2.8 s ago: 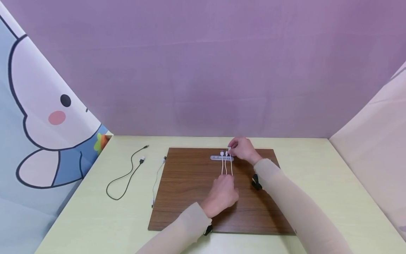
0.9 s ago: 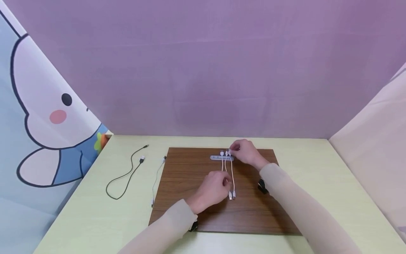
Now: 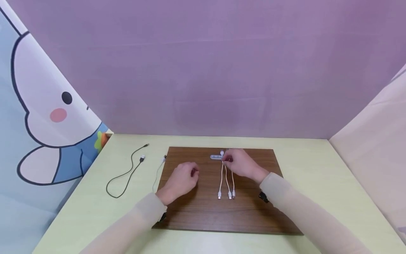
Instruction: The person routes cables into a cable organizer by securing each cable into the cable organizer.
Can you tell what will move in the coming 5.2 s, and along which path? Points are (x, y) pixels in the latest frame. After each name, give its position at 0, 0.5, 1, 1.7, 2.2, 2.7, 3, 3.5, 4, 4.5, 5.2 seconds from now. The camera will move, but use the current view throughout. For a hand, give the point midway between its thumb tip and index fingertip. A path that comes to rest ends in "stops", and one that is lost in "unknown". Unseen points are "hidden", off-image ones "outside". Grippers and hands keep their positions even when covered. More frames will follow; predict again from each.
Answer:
short white USB cable: (155, 181) hidden hidden (153, 201) (153, 201) (154, 200) (161, 180) (171, 179) (192, 174) (198, 171) (206, 166)
left hand: (198, 173) (180, 164) (170, 158) (164, 157) (162, 161) (168, 156) (173, 153) (181, 150) (189, 148) (196, 142) (205, 136)
right hand: (222, 163) (213, 171) (203, 179) (198, 186) (197, 185) (194, 185) (191, 183) (191, 181) (191, 184) (195, 186) (205, 187)

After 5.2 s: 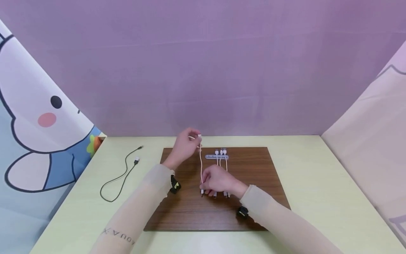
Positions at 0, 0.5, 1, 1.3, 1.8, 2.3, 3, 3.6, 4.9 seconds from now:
short white USB cable: (201, 166) (208, 165) (210, 167) (212, 168) stops
left hand: (199, 136) (205, 137) (209, 142) (211, 145) (213, 147) (213, 149) (213, 149) (213, 150) (200, 146)
right hand: (200, 188) (210, 189) (210, 190) (212, 191) (213, 189) (212, 189) (212, 190) (212, 191) (208, 190)

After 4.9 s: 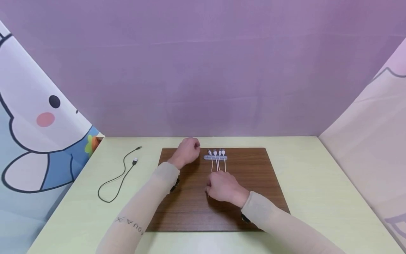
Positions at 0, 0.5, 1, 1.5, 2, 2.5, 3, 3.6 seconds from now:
black USB cable: (100, 187) (100, 187) (100, 187) (109, 184) (117, 180) (125, 177) (125, 178) (121, 200)
left hand: (198, 147) (186, 148) (166, 151) (145, 152) (138, 154) (134, 161) (137, 159) (139, 155)

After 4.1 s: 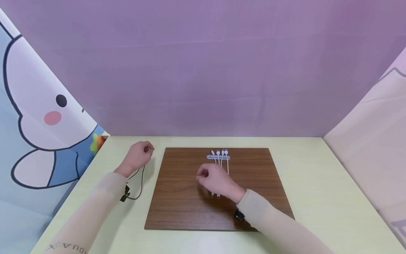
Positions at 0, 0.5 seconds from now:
black USB cable: (133, 199) (145, 196)
left hand: (151, 150) (159, 146)
right hand: (195, 178) (189, 172)

